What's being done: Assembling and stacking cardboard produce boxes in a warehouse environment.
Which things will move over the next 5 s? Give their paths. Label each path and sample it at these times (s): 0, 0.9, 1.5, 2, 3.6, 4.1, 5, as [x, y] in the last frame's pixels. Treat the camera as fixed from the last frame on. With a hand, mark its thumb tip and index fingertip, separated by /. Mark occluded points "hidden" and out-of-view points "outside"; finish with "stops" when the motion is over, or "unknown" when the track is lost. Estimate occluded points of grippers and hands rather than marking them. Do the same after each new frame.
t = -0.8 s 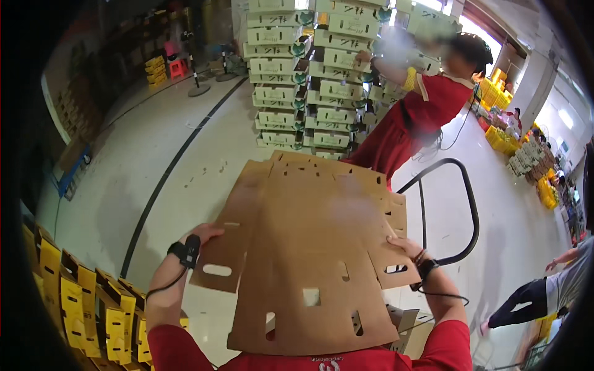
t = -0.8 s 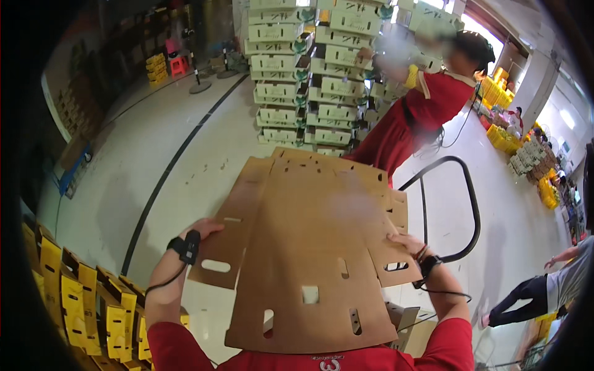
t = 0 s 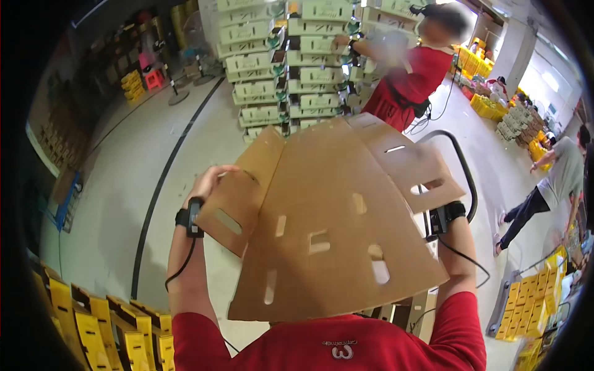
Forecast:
brown and white folding cardboard box: [327, 213] [325, 222] [321, 184] [318, 182] [285, 183] [346, 249] [361, 254]
left hand: [222, 170]/[236, 172] [275, 264]/[274, 249] [281, 223]/[279, 230] [302, 241]/[307, 226] [243, 198]/[240, 196] [288, 203]/[293, 195] [273, 275]/[276, 256]
right hand: [430, 150]/[415, 151] [371, 285]/[373, 274] [353, 231]/[354, 242] [340, 238]/[333, 223] [335, 171]/[326, 166] [405, 239]/[400, 225] [392, 311]/[390, 279]

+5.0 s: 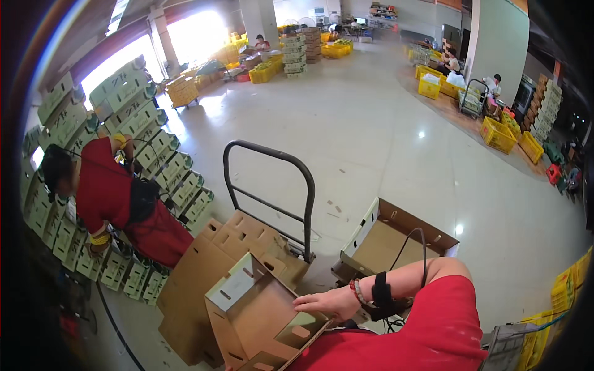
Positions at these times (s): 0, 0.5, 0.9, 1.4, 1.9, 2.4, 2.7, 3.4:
brown and white folding cardboard box: [263, 317] [215, 306] [210, 302] [214, 304] [221, 309] [215, 305] [241, 273] [417, 224]
left hand: outside [220, 359]/[217, 357] [234, 346]/[218, 341] [266, 353]/[249, 333] [269, 350]/[264, 339] [258, 347]/[256, 334] [239, 342]/[229, 328] [355, 318]/[358, 299]
right hand: [333, 317]/[296, 309] [249, 311]/[262, 310] [260, 313]/[258, 296] [262, 325]/[259, 322] [277, 317]/[278, 316] [260, 323]/[262, 323] [296, 318]/[293, 316] [401, 289]/[398, 288]

